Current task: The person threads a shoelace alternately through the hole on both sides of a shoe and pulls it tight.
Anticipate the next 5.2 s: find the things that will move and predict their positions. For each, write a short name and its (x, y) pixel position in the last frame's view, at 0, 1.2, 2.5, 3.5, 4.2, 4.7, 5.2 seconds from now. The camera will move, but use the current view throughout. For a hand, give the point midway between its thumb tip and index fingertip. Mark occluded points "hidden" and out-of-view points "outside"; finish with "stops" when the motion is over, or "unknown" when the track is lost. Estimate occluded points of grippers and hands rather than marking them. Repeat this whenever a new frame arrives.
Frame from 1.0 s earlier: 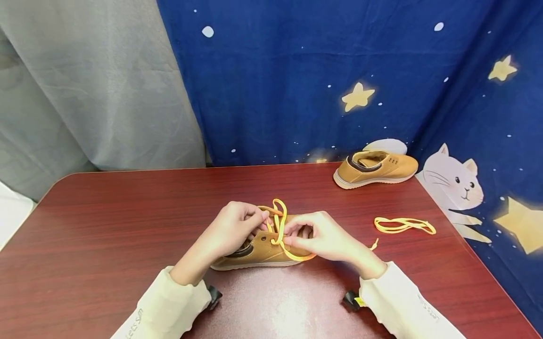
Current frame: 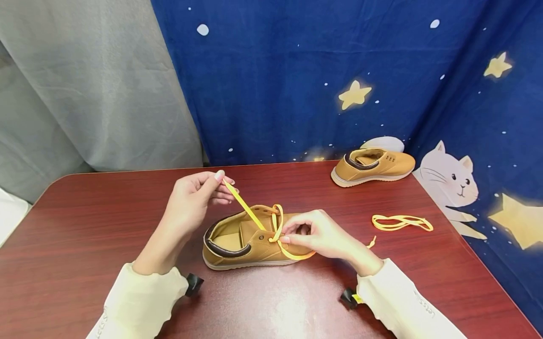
left hand: (224, 179) (192, 165) (225, 206) (221, 214) (250, 214) stops
right hand: (276, 241) (277, 241) (365, 238) (375, 245) (356, 231) (337, 221) (314, 217)

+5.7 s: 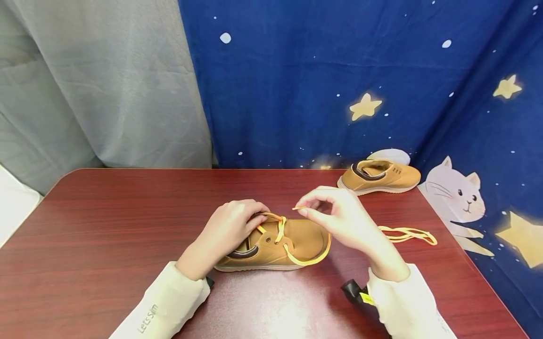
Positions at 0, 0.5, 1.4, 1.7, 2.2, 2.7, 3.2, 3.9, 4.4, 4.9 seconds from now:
yellow shoelace: (280, 233) (280, 233) (280, 233) (281, 232) (281, 232) (280, 231) (282, 230) (282, 229) (278, 226) (271, 223)
left hand: (263, 217) (262, 216) (262, 215) (257, 215) (267, 223) (261, 223) (249, 219) (246, 212) (227, 219) (205, 246)
right hand: (294, 211) (275, 200) (270, 212) (269, 214) (269, 214) (272, 211) (287, 224) (282, 227) (275, 224) (275, 224)

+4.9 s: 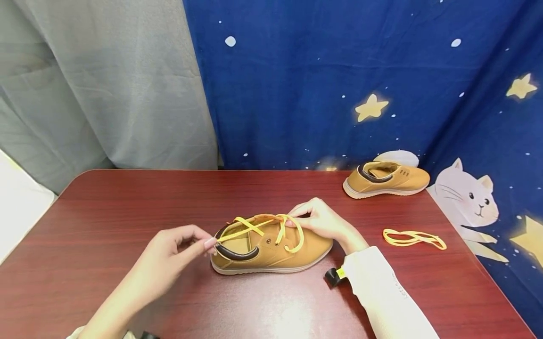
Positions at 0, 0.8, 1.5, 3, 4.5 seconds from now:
yellow shoelace: (274, 225) (259, 235) (261, 236) (264, 231) (280, 230)
left hand: (208, 246) (166, 310) (178, 306) (244, 250) (265, 232)
right hand: (279, 225) (280, 223) (279, 223) (281, 224) (276, 247)

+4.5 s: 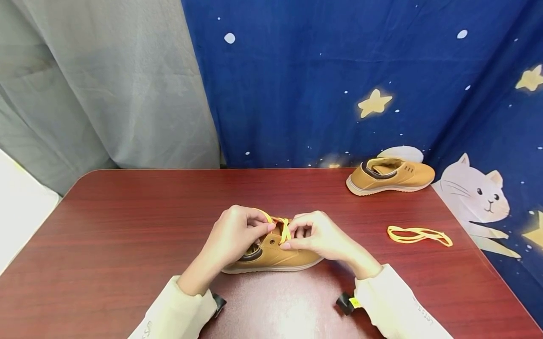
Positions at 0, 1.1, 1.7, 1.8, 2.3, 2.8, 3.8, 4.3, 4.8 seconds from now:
yellow shoelace: (283, 229) (281, 230) (274, 228) (273, 228) (273, 230) (275, 240) stops
left hand: (268, 231) (261, 242) (261, 252) (261, 252) (261, 251) (262, 248) (254, 226) (232, 222) (242, 222)
right hand: (279, 246) (279, 245) (269, 261) (269, 259) (276, 271) (290, 310) outside (297, 325) (289, 306)

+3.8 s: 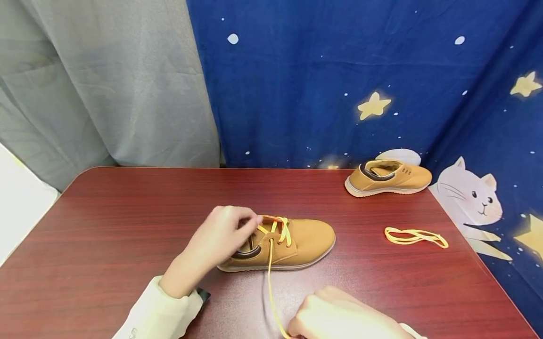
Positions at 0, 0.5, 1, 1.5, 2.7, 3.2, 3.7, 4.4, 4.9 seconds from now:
left hand: (253, 224) (232, 221) (242, 220) (240, 202) (256, 236) (254, 235) (257, 231) (255, 225) (261, 219)
right hand: outside (296, 323) (287, 304) (274, 221) (265, 215) (266, 215) (262, 215) (262, 214) (264, 206)

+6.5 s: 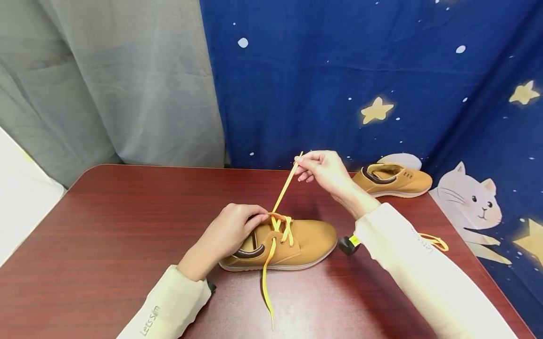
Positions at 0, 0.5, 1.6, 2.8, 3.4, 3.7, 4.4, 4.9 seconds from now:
tan leather shoe: (277, 245) (277, 246) (281, 246) (219, 216) (202, 210) (206, 210) (201, 209) (201, 209)
yellow shoelace: (277, 229) (277, 229) (281, 233) (220, 201) (203, 196) stops
left hand: (264, 218) (264, 220) (251, 245) (191, 212) (173, 208) (174, 202) (283, 200) (344, 198)
right hand: (290, 162) (295, 189) (303, 246) (246, 218) (229, 211) (245, 206) (343, 183) (373, 181)

